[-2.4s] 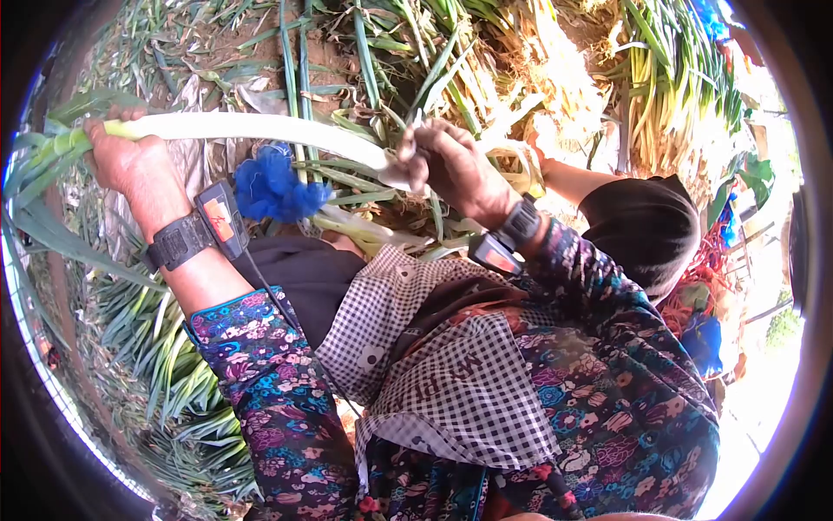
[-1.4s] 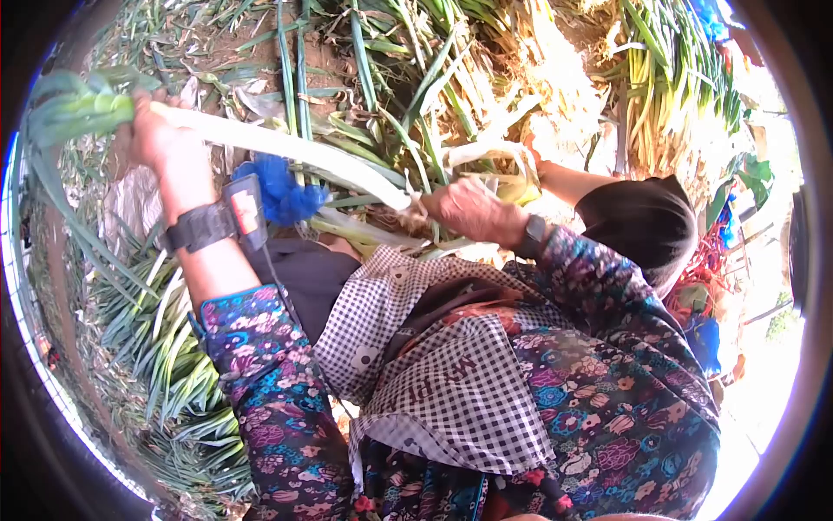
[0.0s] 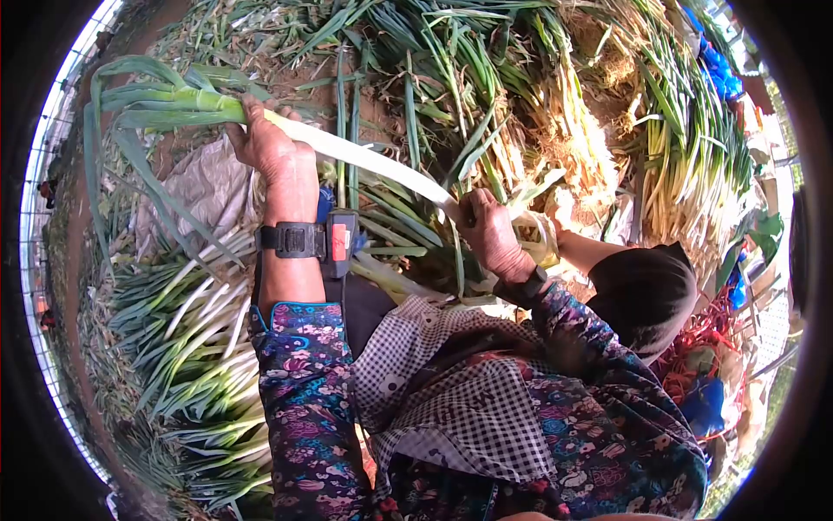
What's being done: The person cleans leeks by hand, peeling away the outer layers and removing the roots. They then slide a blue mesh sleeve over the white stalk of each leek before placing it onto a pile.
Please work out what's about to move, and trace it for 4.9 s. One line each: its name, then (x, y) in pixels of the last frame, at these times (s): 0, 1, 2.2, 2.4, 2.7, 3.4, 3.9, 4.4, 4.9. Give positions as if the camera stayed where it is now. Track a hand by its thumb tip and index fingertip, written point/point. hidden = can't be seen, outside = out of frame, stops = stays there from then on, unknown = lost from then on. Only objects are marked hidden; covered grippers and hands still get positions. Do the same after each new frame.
long leek with curved white stalk: (297, 132) (307, 135) (315, 148) (293, 152) (328, 154) (324, 152) (407, 150) (391, 155) (403, 190)
blue mesh sleeve: (331, 215) (331, 215) (331, 215) (331, 215) (331, 215) (331, 215) (317, 229) (359, 149) (396, 153)
left hand: (248, 95)/(237, 102) (208, 91)/(231, 93) (195, 112)/(218, 112) (215, 96)/(235, 96) (254, 98)/(294, 73) (237, 85)/(292, 44) (330, 224)/(299, 217) (352, 161)/(361, 151) (337, 141)/(337, 146)
right hand: (453, 210)/(468, 208) (543, 177)/(532, 179) (489, 231)/(481, 212) (487, 278)/(477, 269) (530, 288)/(527, 283) (461, 235)/(431, 218) (461, 229)/(462, 214) (453, 230)/(461, 214) (501, 288)/(500, 252)

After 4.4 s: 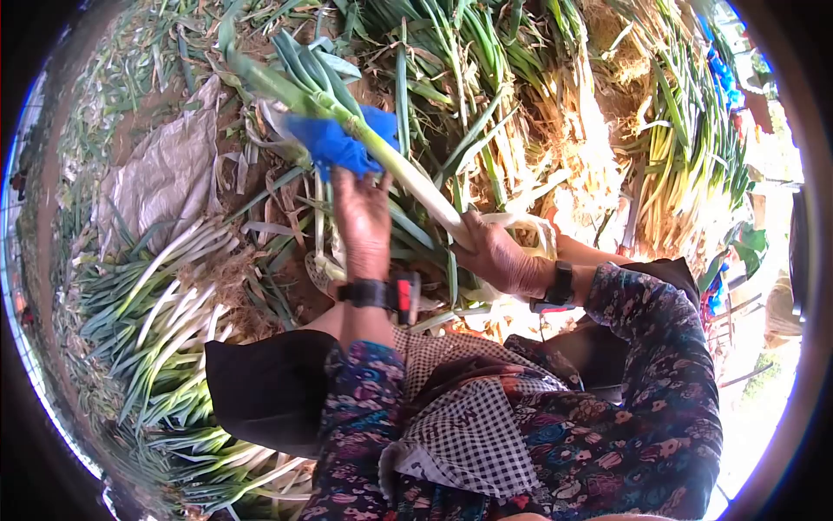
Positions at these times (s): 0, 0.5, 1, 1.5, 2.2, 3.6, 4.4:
long leek with curved white stalk: (384, 154) (405, 216) (480, 195) (397, 221) (275, 158) (295, 120) (265, 152)
blue mesh sleeve: (341, 139) (397, 162) (455, 212) (509, 210) (325, 224) (377, 183) (277, 162)
left hand: (335, 164)/(345, 146) (318, 144)/(316, 144) (385, 201)/(400, 163) (293, 123)/(322, 98) (121, 80)/(206, 12) (222, 84)/(248, 48) (127, 114)/(159, 83)
right hand: (456, 252)/(466, 232) (510, 331)/(514, 293) (550, 327)/(559, 296) (528, 341)/(527, 318) (483, 360)/(466, 335) (438, 242)/(457, 228) (499, 245)/(500, 227)

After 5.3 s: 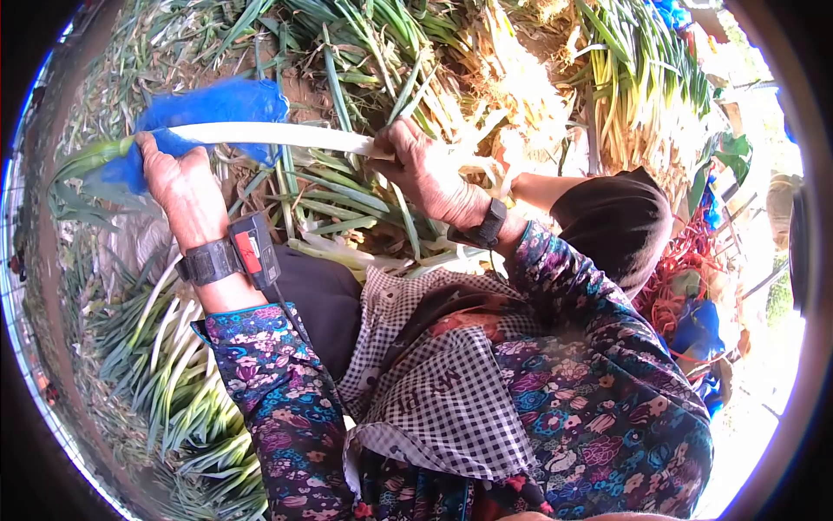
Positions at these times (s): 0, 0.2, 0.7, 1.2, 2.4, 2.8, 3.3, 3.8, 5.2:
long leek with curved white stalk: (215, 133) (220, 132) (232, 134) (241, 129) (242, 139) (244, 134) (213, 162) (216, 147) hidden
blue mesh sleeve: (206, 120) (206, 117) (202, 125) (211, 119) (204, 131) (199, 137) (206, 106) (289, 79) (327, 193)
left hand: (147, 130)/(161, 117) (160, 121)/(168, 113) (192, 139)/(161, 126) (199, 134)/(162, 126) (194, 139)/(164, 128) (189, 145)/(158, 139) (114, 163)/(140, 126) (140, 166)/(173, 131) (135, 312)/(132, 298)
right hand: (377, 167)/(382, 145) (382, 158)/(384, 136) (428, 200)/(425, 193) (402, 153)/(400, 139) (421, 173)/(413, 165) (472, 147)/(460, 135) (485, 171)/(480, 159) (353, 237)/(339, 217) (402, 231)/(404, 222)

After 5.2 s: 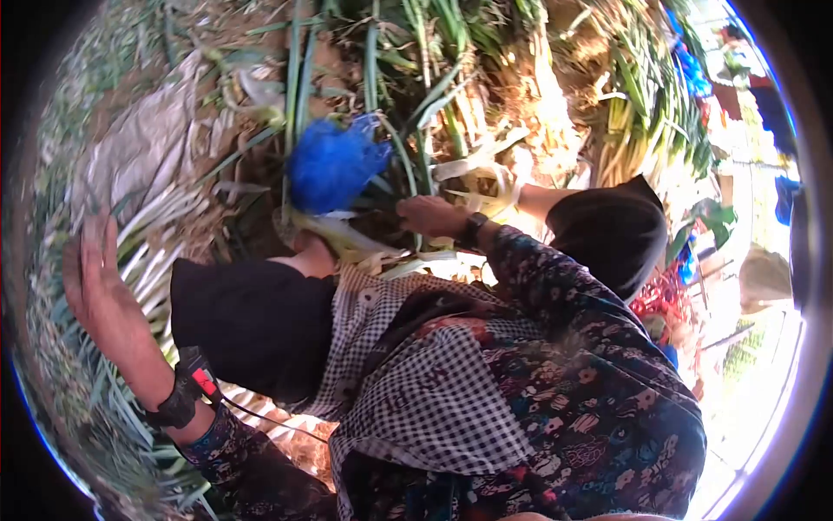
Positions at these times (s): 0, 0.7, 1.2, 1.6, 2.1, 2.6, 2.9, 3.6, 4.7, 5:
thick leek with broad green leaves: hidden (445, 81) (433, 90) (465, 42) (382, 85) (367, 64) (319, 56) (359, 29) outside outside
left hand: (89, 249)/(90, 230) (377, 47)/(374, 54) (409, 45)/(407, 52) (380, 50)/(383, 53) outside outside outside outside (374, 56)/(361, 48) outside
right hand: (404, 224)/(407, 216) (460, 107)/(461, 115) (439, 173)/(446, 168) (467, 92)/(469, 104) (407, 202)/(425, 172) (424, 57)/(416, 67) (451, 164)/(457, 159) (396, 149)/(411, 135) (379, 153)/(371, 151) (389, 133)/(385, 128)

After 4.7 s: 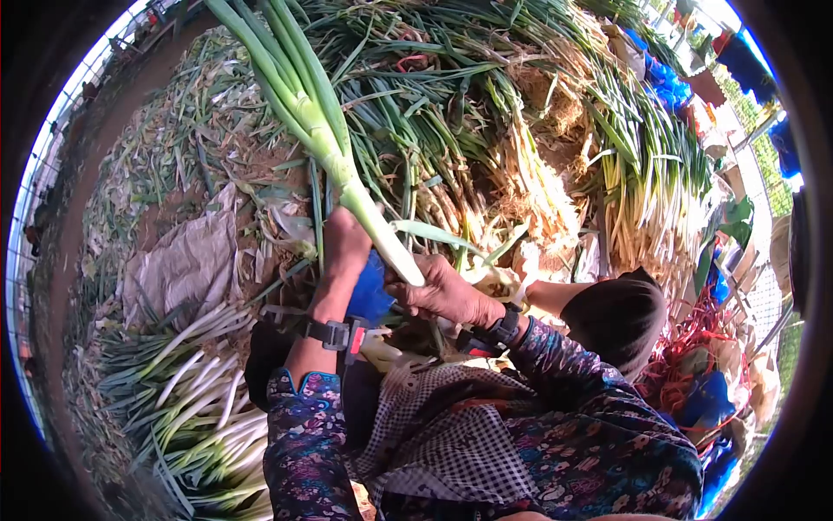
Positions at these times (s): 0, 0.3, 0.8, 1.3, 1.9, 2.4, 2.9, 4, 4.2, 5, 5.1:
thick leek with broad green leaves: (346, 180) (360, 166) (369, 143) (306, 185) (262, 199) (285, 197) (257, 188) (294, 202) (237, 214) hidden hidden
left hand: (381, 213)/(372, 204) (364, 196)/(351, 182) (402, 238)/(401, 221) (267, 161)/(295, 160) (192, 170)/(244, 169) (292, 161)/(287, 158) (254, 159)/(266, 146) (281, 172)/(295, 177) (207, 193)/(223, 194) (159, 447)/(153, 447) (142, 385)/(133, 378)
right hand: (391, 295)/(386, 292) (396, 279)/(394, 275) (413, 241)/(414, 237) (399, 248)/(389, 235) (428, 273)/(424, 258) (394, 309)/(399, 297) (422, 285)/(418, 280) (415, 288)/(410, 276) (424, 320)/(419, 307) (472, 325)/(458, 308) (459, 317)/(448, 305)

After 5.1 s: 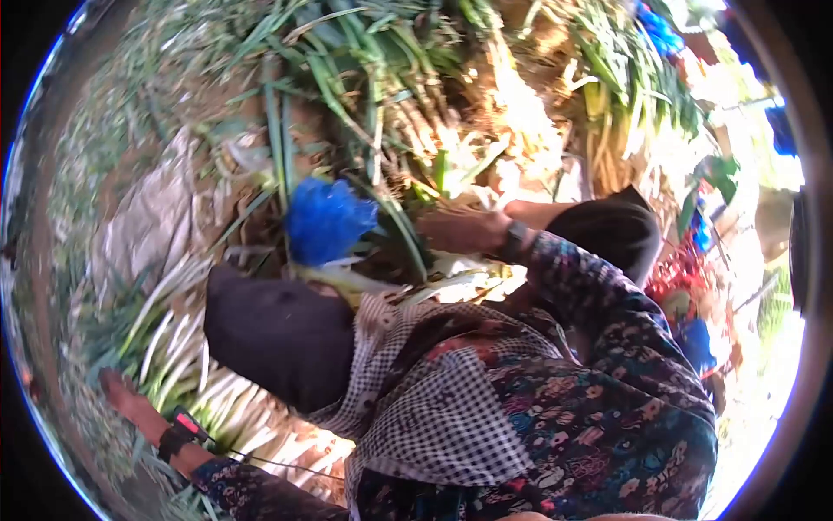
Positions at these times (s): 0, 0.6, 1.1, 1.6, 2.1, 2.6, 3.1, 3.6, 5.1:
leek with dirty brownish stalk: hidden (436, 94) (406, 93) (403, 181) (350, 130) (294, 169) (311, 175) (304, 144) (269, 119)
left hand: (113, 369)/(105, 363) (357, 71)/(361, 72) (378, 88)/(382, 94) (358, 95)/(364, 100) (275, 99)/(281, 96) (214, 97)/(224, 83) (242, 86)/(278, 75) (225, 71)/(240, 51) (215, 90)/(248, 75)
right hand: (436, 241)/(423, 228) (461, 120)/(461, 126) (409, 136)/(415, 146) (409, 246)/(406, 250) (362, 215)/(362, 219) (327, 185)/(323, 172) (320, 169)/(304, 167) (373, 198)/(368, 179) (408, 116)/(389, 112)

